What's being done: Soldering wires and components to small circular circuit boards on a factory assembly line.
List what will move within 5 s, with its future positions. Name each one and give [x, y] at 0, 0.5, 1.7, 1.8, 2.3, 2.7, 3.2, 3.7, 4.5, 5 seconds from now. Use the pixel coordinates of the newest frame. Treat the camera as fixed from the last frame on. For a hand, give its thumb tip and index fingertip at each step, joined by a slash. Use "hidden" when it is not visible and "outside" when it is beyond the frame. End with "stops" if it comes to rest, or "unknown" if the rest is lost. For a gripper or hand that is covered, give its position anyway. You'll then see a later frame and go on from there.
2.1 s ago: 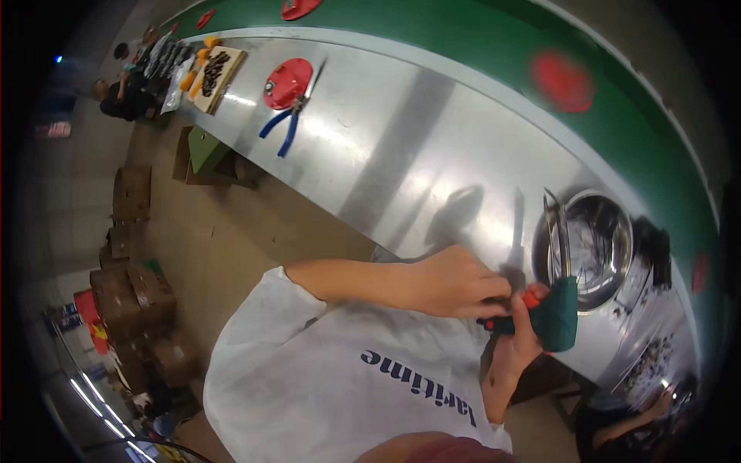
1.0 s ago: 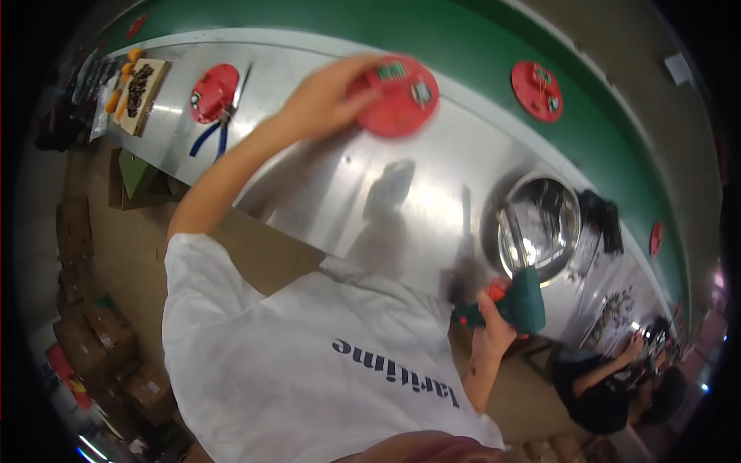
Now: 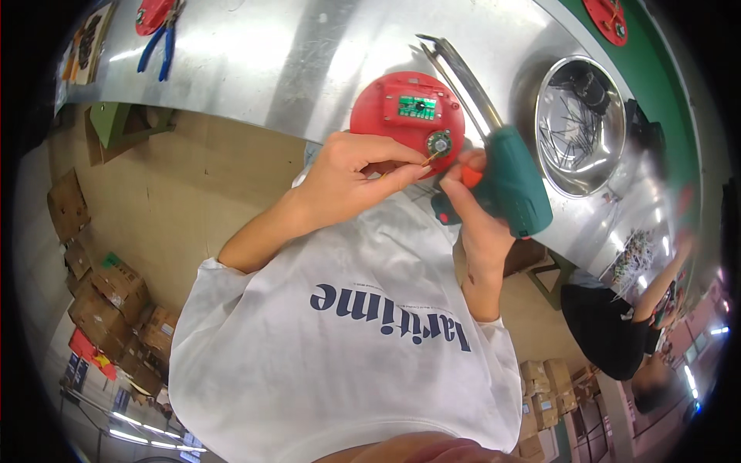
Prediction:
green soldering gun: [513, 179] [512, 162] [519, 166] [519, 166] [541, 190] [532, 228] [531, 231] [531, 228] [568, 258] [565, 264]
red disc with circuit board: [408, 124] [408, 124] [408, 124] [408, 124] [409, 123] [411, 120] [409, 119] [409, 117] [414, 115] [435, 122]
left hand: [417, 173]/[422, 161] [419, 186]/[428, 173] [426, 173]/[432, 164] [426, 174]/[431, 164] [407, 132]/[409, 127] [408, 131]/[409, 126] [406, 130]/[407, 126] [406, 127]/[406, 123] [398, 129]/[396, 124] [364, 125]/[401, 79]
right hand: [444, 189]/[473, 154] [441, 178]/[467, 143] [446, 173]/[475, 143] [447, 173]/[474, 143] [494, 190]/[501, 172] [492, 227]/[492, 209] [484, 229]/[491, 215] [491, 230]/[488, 211] [550, 258]/[546, 238] [549, 265]/[543, 244]

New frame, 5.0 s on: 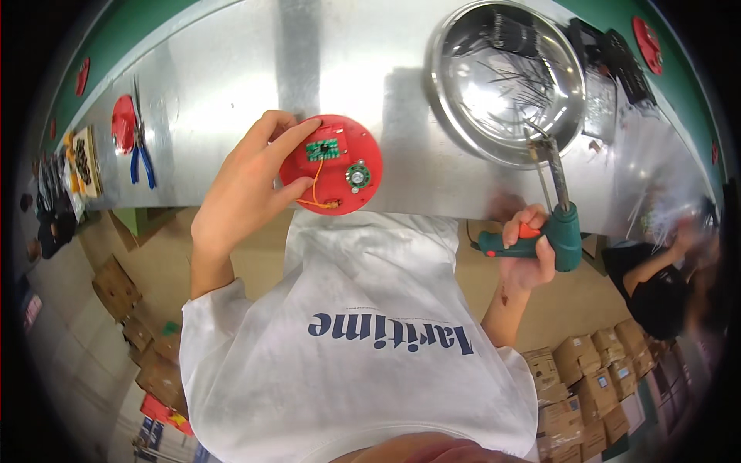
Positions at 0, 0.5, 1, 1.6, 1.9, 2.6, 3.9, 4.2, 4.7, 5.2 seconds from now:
green soldering gun: [563, 236] [555, 238] [551, 234] [550, 234] [550, 234] [550, 233] [510, 191] [516, 184] [529, 195] [507, 197]
red disc with circuit board: [331, 164] outside stops
red disc with circuit board: [82, 76] [82, 76] [82, 76] [82, 76] [82, 76] [82, 76] [82, 76] [82, 76] [136, 12] [265, 119]
left hand: [306, 177]/[319, 127] [416, 70]/[427, 53] [457, 95]/[472, 93] [482, 98]/[483, 89] [478, 104]/[480, 99] [465, 95]/[459, 86] [410, 202]/[416, 193] [399, 196]/[402, 180] [142, 12]/[125, 24] [287, 104]/[299, 57]
right hand: [544, 243]/[533, 222] [538, 239]/[527, 219] [535, 234]/[523, 216] [533, 235]/[521, 217] [533, 234]/[521, 217] [534, 233]/[523, 215] [444, 195]/[471, 164] [454, 191]/[480, 161] [472, 203]/[497, 178] [443, 217]/[469, 179]

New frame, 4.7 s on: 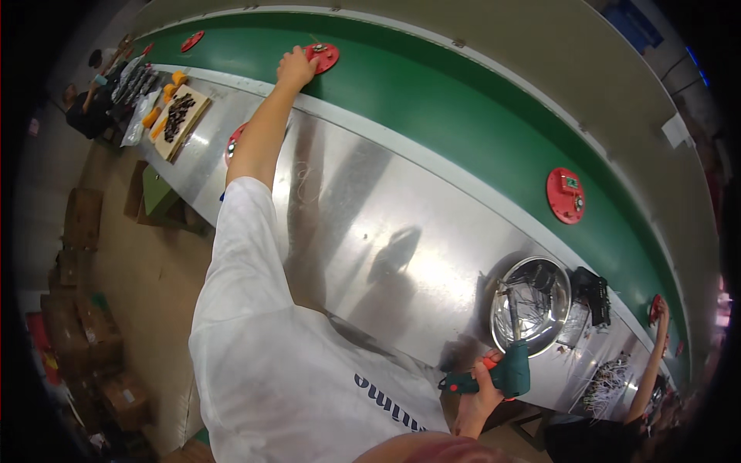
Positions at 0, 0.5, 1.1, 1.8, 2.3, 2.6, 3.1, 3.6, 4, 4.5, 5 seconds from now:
green soldering gun: [513, 368] [500, 367] [486, 359] [466, 341] [471, 334] [469, 333] [484, 351] [487, 372] [487, 371] [489, 379] [515, 392]
red disc with circuit board: [318, 58] [417, 273] [404, 310] stops
left hand: [317, 59]/[298, 52] [401, 256]/[430, 235] [381, 340]/[394, 322] [401, 352]/[409, 348] [409, 347]/[411, 343] [408, 350]/[415, 343] [404, 322]/[408, 316] [407, 311]/[409, 306] stops
right hand: [475, 366]/[496, 354] [456, 369]/[481, 351] [441, 368]/[465, 344] [417, 349]/[436, 329] [429, 344]/[442, 325] [427, 343]/[440, 326] [455, 355]/[455, 342] [457, 377]/[457, 370] [459, 376]/[457, 365] [460, 376]/[459, 371] [494, 395]/[497, 375]

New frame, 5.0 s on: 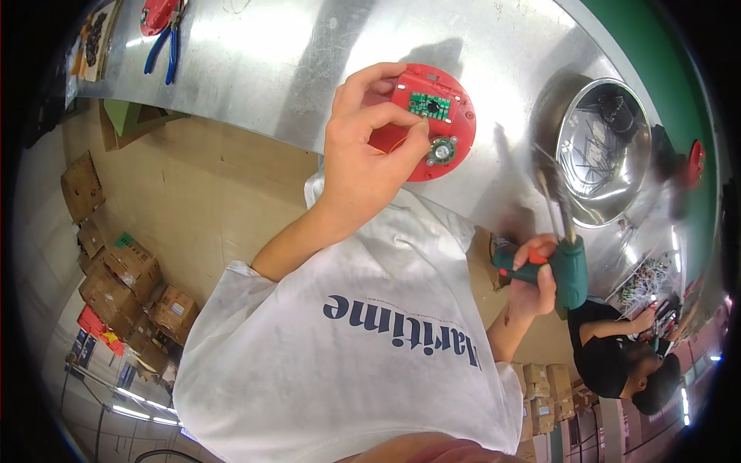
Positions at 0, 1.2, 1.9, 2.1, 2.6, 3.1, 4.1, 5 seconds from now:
green soldering gun: [570, 272] [570, 284] [569, 282] [568, 281] [572, 276] [573, 227] [584, 250] [553, 240]
red disc with circuit board: [419, 122] outside hidden hidden hidden hidden hidden hidden
left hand: [421, 128]/[421, 124] outside [555, 125]/[570, 133] [574, 134]/[582, 133] [537, 211]/[535, 206] [491, 216]/[493, 207] unknown
right hand: [544, 270]/[549, 240] [557, 282]/[554, 261] [558, 279]/[554, 258] [558, 278]/[552, 259] [558, 266]/[558, 248] [526, 208]/[553, 193] [543, 233]/[570, 226] [497, 234]/[529, 217]

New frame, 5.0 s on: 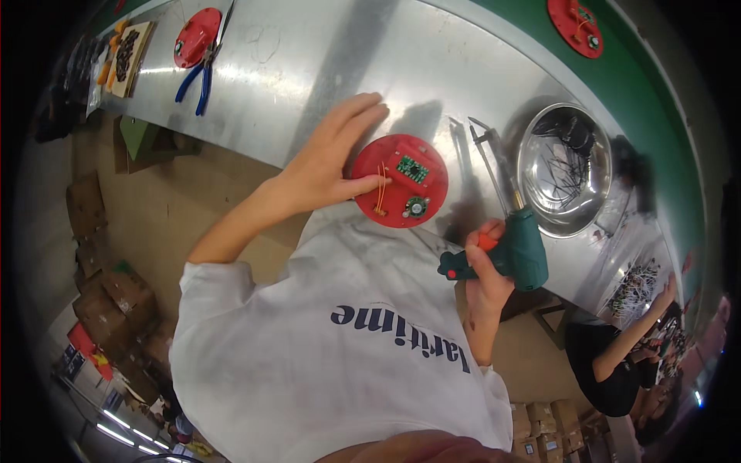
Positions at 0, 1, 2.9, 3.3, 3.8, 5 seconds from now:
green soldering gun: [522, 248] [486, 212] [509, 277] [510, 276] [507, 281] [551, 294]
red disc with circuit board: [399, 181] [402, 175] [418, 180] [418, 181] [419, 181] [404, 181]
left hand: [379, 171]/[391, 122] [401, 219]/[409, 214] [411, 185]/[411, 181] [411, 184]/[409, 182] [411, 182]/[409, 181] [389, 170]/[409, 134]
right hand: [469, 249]/[497, 230] [423, 221]/[443, 197] [475, 274]/[476, 266] [477, 273]/[478, 259] [469, 276]/[473, 267] [530, 291]/[532, 272]

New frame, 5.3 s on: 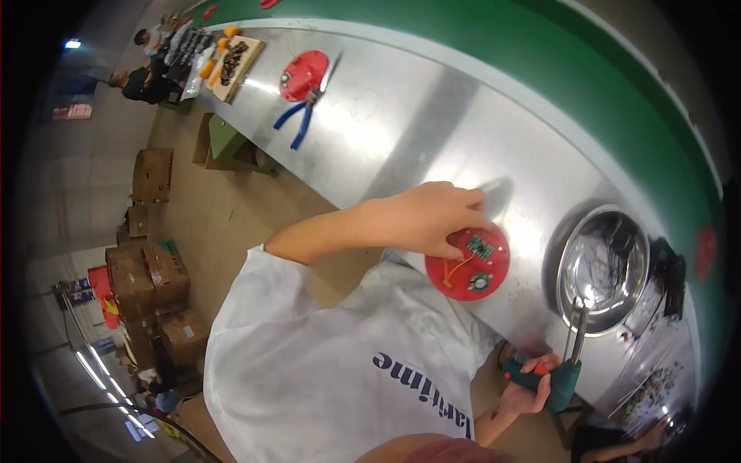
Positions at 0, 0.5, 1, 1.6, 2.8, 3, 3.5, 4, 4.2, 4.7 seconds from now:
green soldering gun: [563, 385] [560, 383] [546, 375] [549, 375] [564, 376] [562, 376] [566, 375] [565, 384] [568, 386] [573, 386]
red disc with circuit board: [468, 259] [627, 118] stops
black smartphone: hidden hidden hidden hidden hidden hidden [251, 226] [384, 169] stops
left hand: [463, 237]/[490, 211] [434, 234]/[429, 228] [338, 253]/[334, 254] [346, 274]/[343, 272] [323, 391]/[320, 390] [311, 373]/[309, 372] [245, 270]/[245, 283] [364, 204]/[352, 221] [366, 205]/[357, 230] [366, 210]/[366, 185]
right hand: [546, 379]/[553, 362] [545, 374]/[549, 359] [532, 363]/[531, 353] [534, 365]/[535, 354] [546, 368]/[546, 355] [544, 366]/[543, 353] [549, 365]/[548, 351] [551, 378]/[555, 362] [555, 383]/[555, 365] [563, 381]/[561, 366]

